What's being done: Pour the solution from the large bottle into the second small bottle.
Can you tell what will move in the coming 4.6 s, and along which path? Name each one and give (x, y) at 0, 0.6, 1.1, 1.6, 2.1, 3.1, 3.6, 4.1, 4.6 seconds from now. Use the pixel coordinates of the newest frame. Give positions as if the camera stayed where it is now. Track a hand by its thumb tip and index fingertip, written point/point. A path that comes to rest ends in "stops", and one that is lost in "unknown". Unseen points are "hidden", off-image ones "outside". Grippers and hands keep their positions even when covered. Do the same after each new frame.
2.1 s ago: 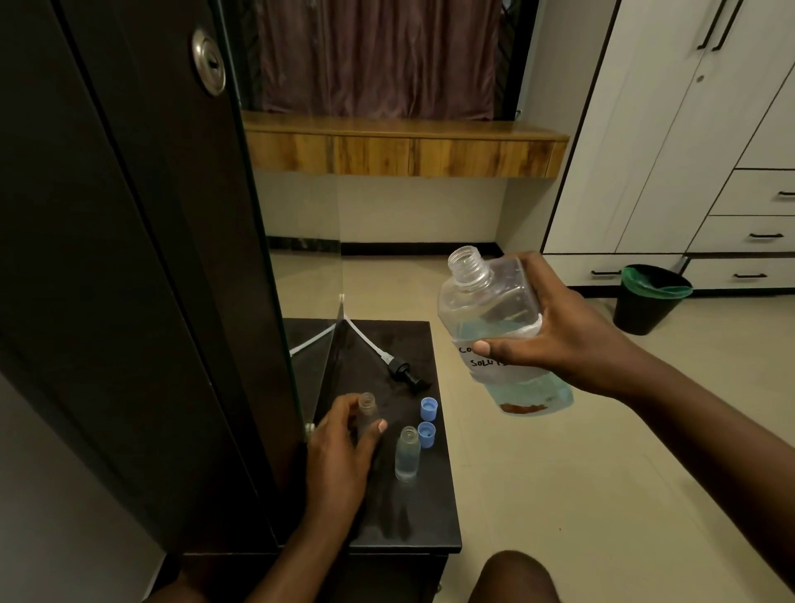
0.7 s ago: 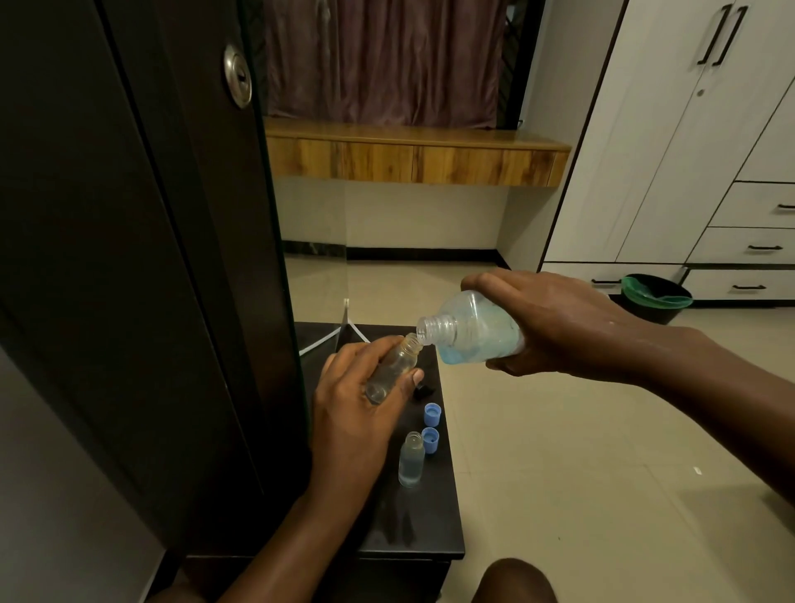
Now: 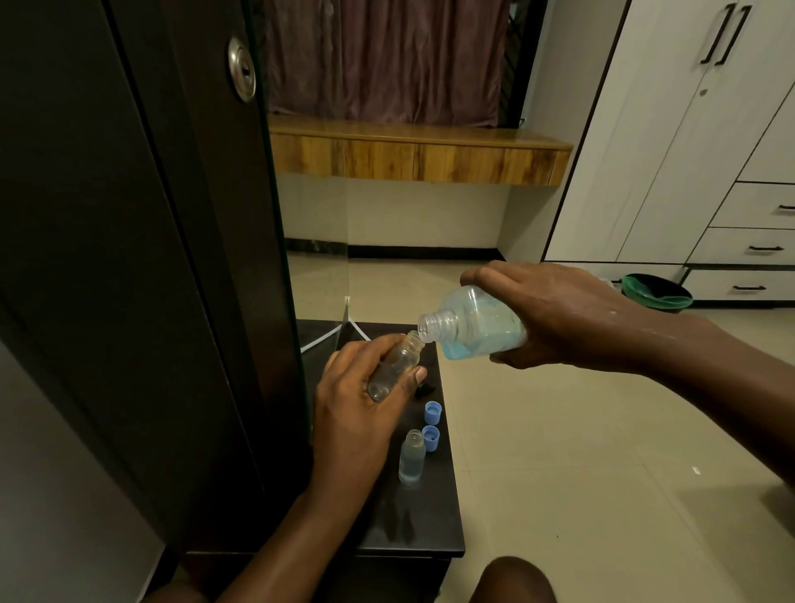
large clear labelled solution bottle: (487, 323) (488, 320) (490, 317) (490, 319) (485, 321) (487, 320) (492, 326) (515, 341) (523, 343)
small clear bottle with sticker: (395, 366) (396, 364) (398, 362) (398, 363) (394, 366) (396, 365) (399, 354) (384, 387) (381, 410)
left hand: (416, 368)/(401, 337) (417, 367)/(404, 336) (419, 365)/(406, 333) (421, 366)/(410, 336) (416, 369)/(403, 337) (417, 368)/(407, 337) (418, 360)/(406, 327) (396, 393)/(392, 375) (391, 417)/(386, 394)
right hand: (491, 362)/(458, 278) (492, 360)/(456, 273) (495, 355)/(458, 269) (494, 355)/(457, 271) (488, 357)/(450, 274) (493, 359)/(454, 272) (475, 369)/(457, 278) (489, 363)/(493, 277) (501, 355)/(513, 281)

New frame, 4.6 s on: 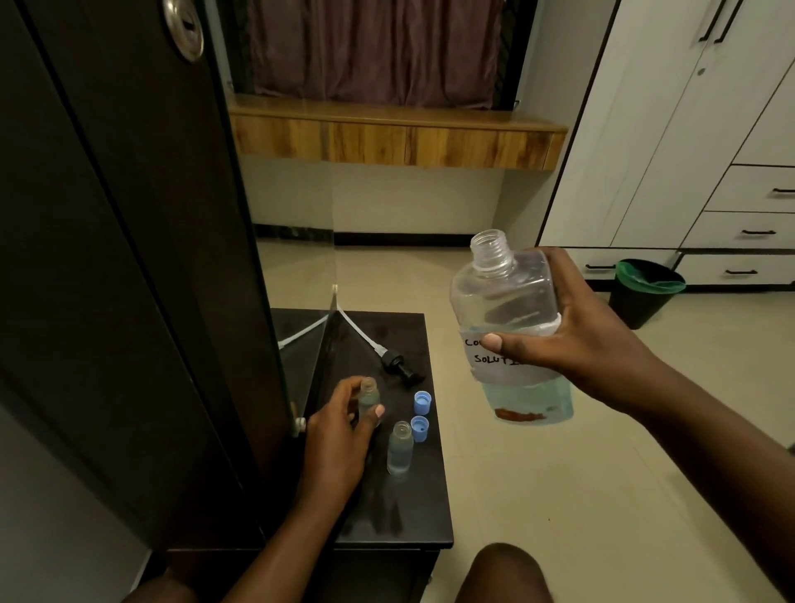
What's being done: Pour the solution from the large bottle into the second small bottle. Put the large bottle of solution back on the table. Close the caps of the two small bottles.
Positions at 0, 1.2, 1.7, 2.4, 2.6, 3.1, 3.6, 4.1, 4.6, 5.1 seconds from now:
large clear labelled solution bottle: (512, 331) (426, 294) (434, 296) (353, 310) (345, 327) stops
small clear bottle: (400, 448) (400, 448) (397, 444) (395, 446) (396, 446) (396, 447) (382, 432) (376, 404) (388, 391) (390, 398)
small blue cap: (420, 429) (420, 429) (420, 429) (420, 429) (420, 429) (420, 429) (420, 429) (449, 375) (416, 360) (407, 364)
left hand: (380, 408)/(374, 384) (420, 462)/(383, 407) (414, 459)/(404, 433) (411, 458)/(404, 428) (412, 460)/(404, 427) (412, 459)/(405, 429) (397, 441)/(385, 412) (391, 411)/(380, 380) (404, 398)/(390, 359) (404, 403)/(399, 358)
right hand: (489, 344)/(502, 266) (408, 286)/(452, 237) (417, 290)/(457, 238) (345, 311)/(374, 264) (336, 330)/(359, 283) (385, 304)/(397, 280) (403, 443)/(430, 433) (444, 387)/(437, 352) (422, 367)/(393, 344) (398, 370)/(389, 352)

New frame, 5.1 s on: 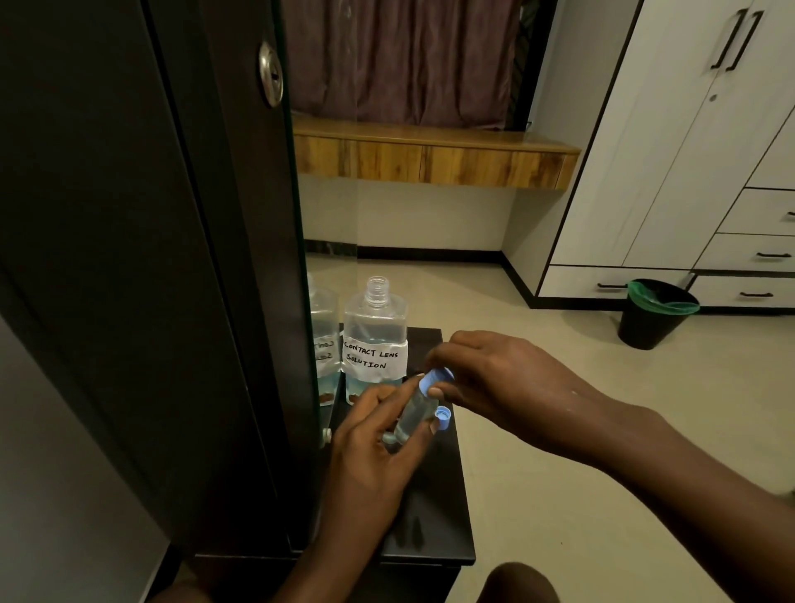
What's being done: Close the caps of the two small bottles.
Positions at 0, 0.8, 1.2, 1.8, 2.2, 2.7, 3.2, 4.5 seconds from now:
small clear bottle with sticker: (391, 414) (391, 414) (391, 414) (391, 414) (391, 414) (391, 414) (392, 415) (422, 365)
small clear bottle: (416, 412) (426, 411) (429, 411) (441, 409) (436, 418) (430, 454) stops
small blue cap: (435, 379) (440, 380) (444, 381) (462, 380) (451, 387) (434, 428) stops
small blue cap: (442, 416) (442, 416) (442, 416) (442, 416) (442, 416) (442, 416) (442, 416) (454, 322)
left hand: (430, 417)/(426, 373) (445, 416)/(433, 370) (447, 414)/(436, 375) (457, 418)/(454, 379) (408, 420)/(393, 391) (394, 427)/(374, 390) (404, 427)/(389, 404) (436, 375)/(418, 345)
right hand: (427, 385)/(417, 367) (430, 384)/(465, 383) (442, 391)/(461, 367) (444, 403)/(438, 366) (443, 406)/(435, 383) (428, 442)/(422, 413) (471, 396)/(471, 388) (464, 329)/(434, 301)

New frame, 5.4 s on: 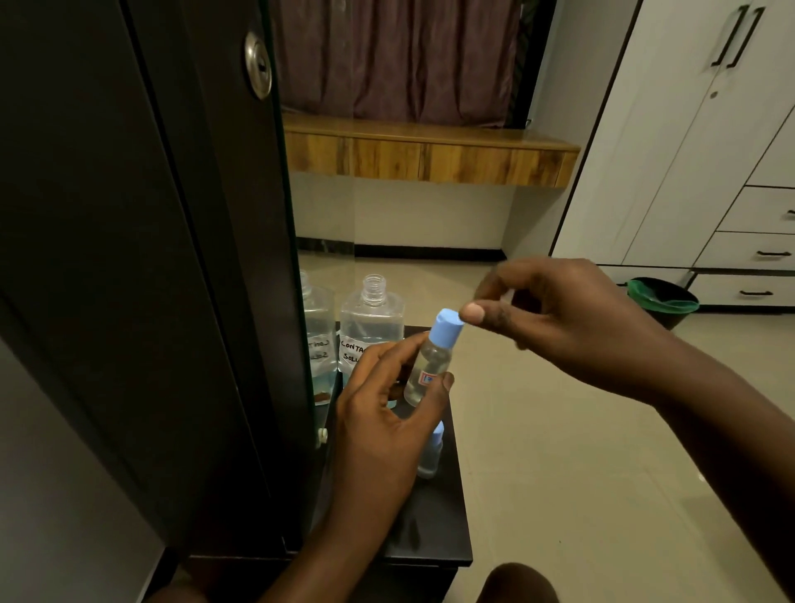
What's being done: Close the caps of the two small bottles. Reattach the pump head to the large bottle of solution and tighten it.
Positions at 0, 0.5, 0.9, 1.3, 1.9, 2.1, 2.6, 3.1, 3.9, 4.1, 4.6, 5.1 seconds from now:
large clear labelled solution bottle: (370, 337) (370, 337) (370, 337) (370, 337) (370, 337) (370, 337) (370, 337) (406, 311) (400, 331) (399, 332) (460, 277) (515, 265)
small clear bottle with sticker: (429, 369) (436, 374) (433, 373) (400, 402) (385, 430) stops
small blue cap: (446, 328) (456, 333) (450, 333) (404, 379) (388, 408) (400, 408) stops
black pump head with tube: (418, 380) (418, 380) (418, 380) (418, 380) (418, 380) (418, 380) (418, 380) (420, 366) (462, 344) (494, 318) (787, 23) outside
left hand: (445, 375)/(431, 340) (452, 380)/(439, 339) (449, 377)/(434, 342) (416, 411)/(402, 387) (401, 443)/(380, 408) (403, 409)/(369, 369) (401, 305)/(360, 267) (423, 306)/(375, 270) (421, 336)/(363, 279) (418, 339)/(358, 299) (480, 274)/(420, 222) (516, 264)/(457, 200)
right hand: (467, 310)/(466, 318) (471, 310)/(472, 322) (448, 344)/(435, 305) (459, 332)/(446, 290) (468, 368)/(463, 352) (469, 366)/(463, 355) (447, 371)/(450, 355) (409, 382)/(407, 360) (454, 349)/(462, 346) (483, 322)/(494, 315) (756, 89)/(784, 55) outside

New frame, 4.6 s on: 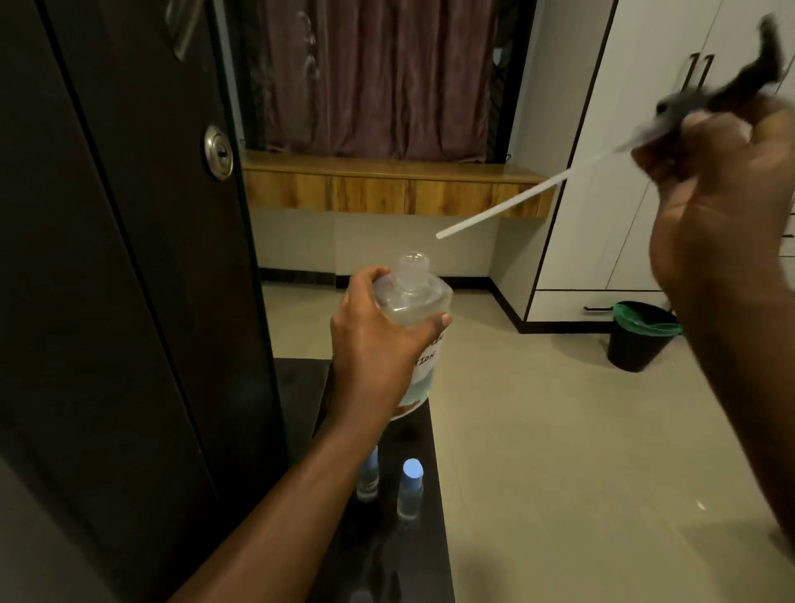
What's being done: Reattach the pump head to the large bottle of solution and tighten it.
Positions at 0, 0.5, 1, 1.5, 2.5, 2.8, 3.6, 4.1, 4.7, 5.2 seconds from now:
large clear labelled solution bottle: (414, 336) (446, 331) (448, 331) (447, 341) (425, 343) (429, 340) (429, 335) (431, 336) (428, 334) (417, 328)
black pump head with tube: (686, 109) outside outside (471, 223) (431, 238) (435, 235) (438, 227) (444, 236) (439, 232) (426, 242)
left hand: (449, 318)/(391, 269) (480, 310)/(423, 250) (483, 312)/(424, 251) (485, 317)/(426, 253) (461, 316)/(406, 259) (467, 315)/(409, 256) (463, 308)/(406, 249) (465, 315)/(411, 252) (459, 312)/(410, 252) (446, 312)/(399, 256)
right hand: (683, 150)/(705, 121) (638, 98)/(666, 47) outside (451, 253)/(452, 211) (442, 246)/(462, 204) (476, 220)/(472, 204) (440, 241)/(433, 201) (437, 250)/(432, 217) (418, 269)/(424, 227) (404, 280)/(409, 255)

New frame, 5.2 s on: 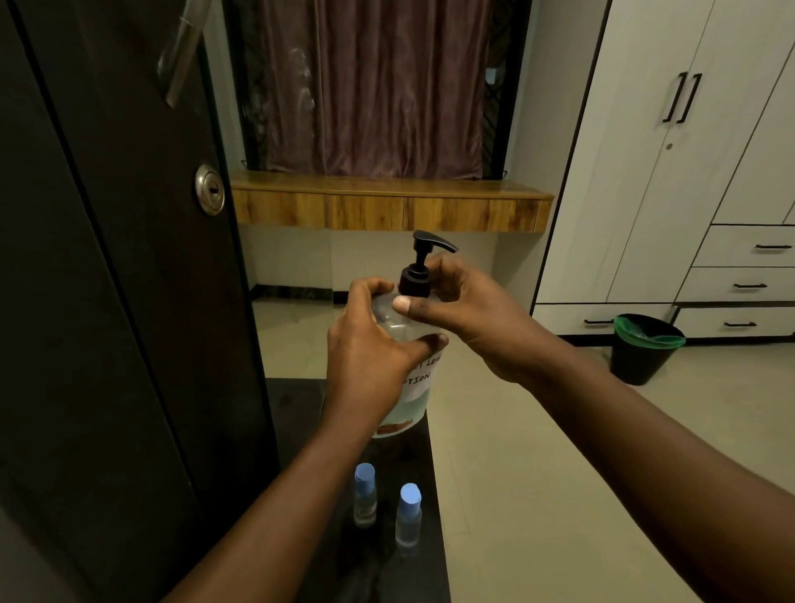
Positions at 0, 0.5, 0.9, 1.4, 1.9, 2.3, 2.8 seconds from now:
large clear labelled solution bottle: (411, 357) (398, 354) (399, 360) (398, 361) (401, 364) (395, 379) (399, 395)
black pump head with tube: (416, 276) (395, 282) (394, 285) (396, 285) (404, 285) (401, 302) (403, 325)
left hand: (442, 336)/(394, 282) (420, 334)/(374, 292) (425, 337)/(375, 297) (424, 339)/(377, 298) (365, 313)/(357, 314) (329, 319)/(348, 324) (334, 322)/(353, 327)
right hand: (399, 306)/(404, 280) (380, 303)/(380, 285) (389, 302)/(383, 276) (387, 300)/(387, 279) (388, 299)/(396, 281) (385, 315)/(392, 301) (387, 337)/(396, 321)

